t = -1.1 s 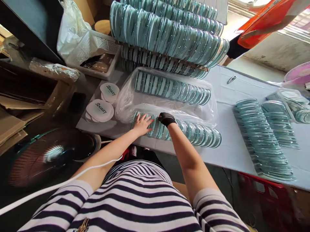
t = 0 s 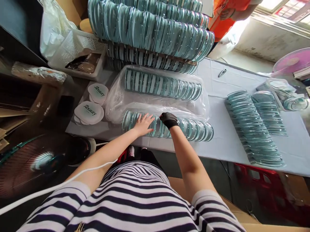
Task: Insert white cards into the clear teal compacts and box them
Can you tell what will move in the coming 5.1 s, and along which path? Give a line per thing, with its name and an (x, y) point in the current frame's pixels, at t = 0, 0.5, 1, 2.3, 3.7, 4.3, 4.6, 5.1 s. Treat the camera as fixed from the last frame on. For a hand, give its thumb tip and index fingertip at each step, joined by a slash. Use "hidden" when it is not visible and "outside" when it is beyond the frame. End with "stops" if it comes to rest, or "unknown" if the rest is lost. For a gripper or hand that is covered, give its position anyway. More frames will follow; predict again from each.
left hand: (152, 129)/(154, 119) (153, 130)/(155, 120) (154, 130)/(157, 120) (171, 134)/(173, 122) (178, 135)/(180, 124) (178, 136)/(179, 124) (187, 138)/(188, 125) (188, 137)/(189, 126)
right hand: (160, 117)/(161, 118) (157, 131)/(157, 130) (165, 131)/(165, 128) (176, 121)/(176, 120) (181, 123)/(180, 120) (177, 145)/(175, 144) (195, 126)/(193, 126) (191, 134)/(189, 132)

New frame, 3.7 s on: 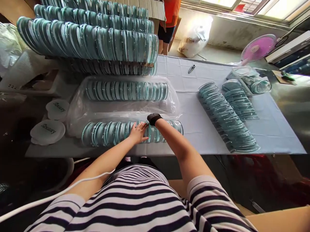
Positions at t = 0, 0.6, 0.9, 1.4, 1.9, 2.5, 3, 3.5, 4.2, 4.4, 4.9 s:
left hand: (148, 137)/(148, 125) (147, 137)/(148, 125) (156, 138)/(156, 125) (157, 137)/(158, 126) (158, 137)/(159, 125) (165, 137)/(165, 126) (167, 137)/(167, 126) (173, 138)/(173, 126) (170, 140)/(172, 127) (136, 131)/(133, 120) (55, 139)/(46, 134)
right hand: (149, 124)/(149, 121) (150, 147)/(150, 146) (163, 125)/(163, 124) (160, 133)/(159, 131) (165, 139)/(164, 138) (169, 133)/(168, 132) (175, 137)/(173, 135) (175, 127)/(174, 126) (170, 153)/(168, 152) (154, 151)/(152, 151) (52, 126)/(60, 124)

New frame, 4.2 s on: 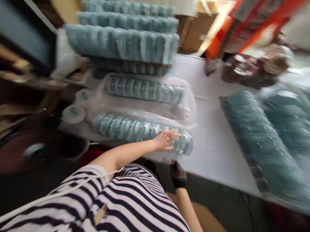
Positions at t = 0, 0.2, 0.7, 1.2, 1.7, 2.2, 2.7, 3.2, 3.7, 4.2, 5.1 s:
stack of white printed cards: (74, 115) (74, 115) (72, 110) (78, 110) (68, 109) (68, 108) (68, 108) (69, 108) (67, 105) (102, 119) (167, 131)
left hand: (173, 149)/(179, 136) (137, 129)/(137, 118) (77, 120)/(72, 115) (77, 122)/(76, 115) (65, 118)/(55, 113) (65, 114)/(63, 107) (70, 114)/(63, 108) (70, 114)/(66, 108) (59, 108)/(68, 107) (91, 121)/(98, 119) (164, 133)/(165, 131)
right hand: (171, 163)/(169, 161) (153, 156)/(152, 155) (75, 109)/(81, 108) (81, 110)/(86, 108) (73, 109)/(73, 109) (69, 110)/(70, 101) (68, 112)/(66, 102) (68, 112)/(68, 103) (64, 100)/(70, 101) (101, 125)/(107, 123) (176, 140)/(182, 131)

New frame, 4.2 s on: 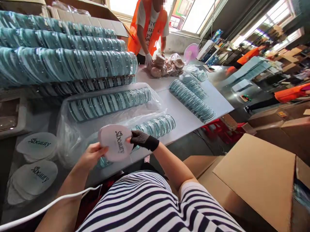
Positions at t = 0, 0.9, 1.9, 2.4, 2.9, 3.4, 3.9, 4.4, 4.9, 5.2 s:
stack of white printed cards: (116, 142) (175, 114) (173, 109) (172, 111) (174, 109) (173, 111) (175, 110) (174, 112) (165, 113) (165, 112)
white printed card: hidden hidden (182, 128) (174, 124) (172, 123) (171, 125) hidden hidden hidden hidden
white printed card: hidden hidden hidden hidden hidden hidden hidden (169, 114) (168, 130) (168, 129)
left hand: (107, 151)/(108, 147) (164, 122)/(161, 121) (164, 115)/(162, 113) (164, 115)/(163, 114) (164, 116)/(166, 115) (165, 117)/(164, 115) (168, 116)/(165, 114) (166, 118)/(164, 117) (159, 117)/(157, 115) (159, 117)/(157, 116)
right hand: (124, 145)/(123, 142) (171, 121)/(169, 115) (189, 129)/(187, 130) (177, 125)/(177, 126) (175, 124)/(174, 125) (172, 126)/(172, 127) (174, 123)/(173, 125) (176, 118)/(173, 116) (172, 134)/(170, 132) (171, 131)/(170, 132)

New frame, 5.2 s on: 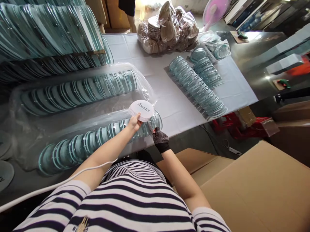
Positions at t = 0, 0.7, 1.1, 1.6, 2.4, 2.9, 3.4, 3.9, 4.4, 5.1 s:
stack of white printed cards: (141, 110) (141, 110) (141, 116) (131, 113) (135, 114) (135, 114) (133, 114) (119, 117) (121, 118) (122, 119)
white printed card: hidden hidden (145, 114) (146, 138) hidden hidden hidden hidden hidden hidden
white printed card: hidden hidden hidden hidden hidden hidden (137, 111) (146, 107) (136, 138) (136, 132)
left hand: (141, 113)/(140, 110) (141, 113)/(140, 110) (141, 119)/(141, 117) (130, 116)/(130, 112) (133, 116)/(133, 114) (133, 116)/(133, 114) (134, 118)/(134, 115) (117, 122)/(118, 118) stops
right hand: (154, 131)/(154, 131) (151, 125)/(151, 124) (150, 118)/(151, 110) (150, 145)/(148, 142) (145, 132)/(145, 133) (140, 136)/(139, 135) (148, 111)/(150, 105) (146, 114)/(147, 111) (140, 146)/(139, 144) (136, 133)/(136, 133)

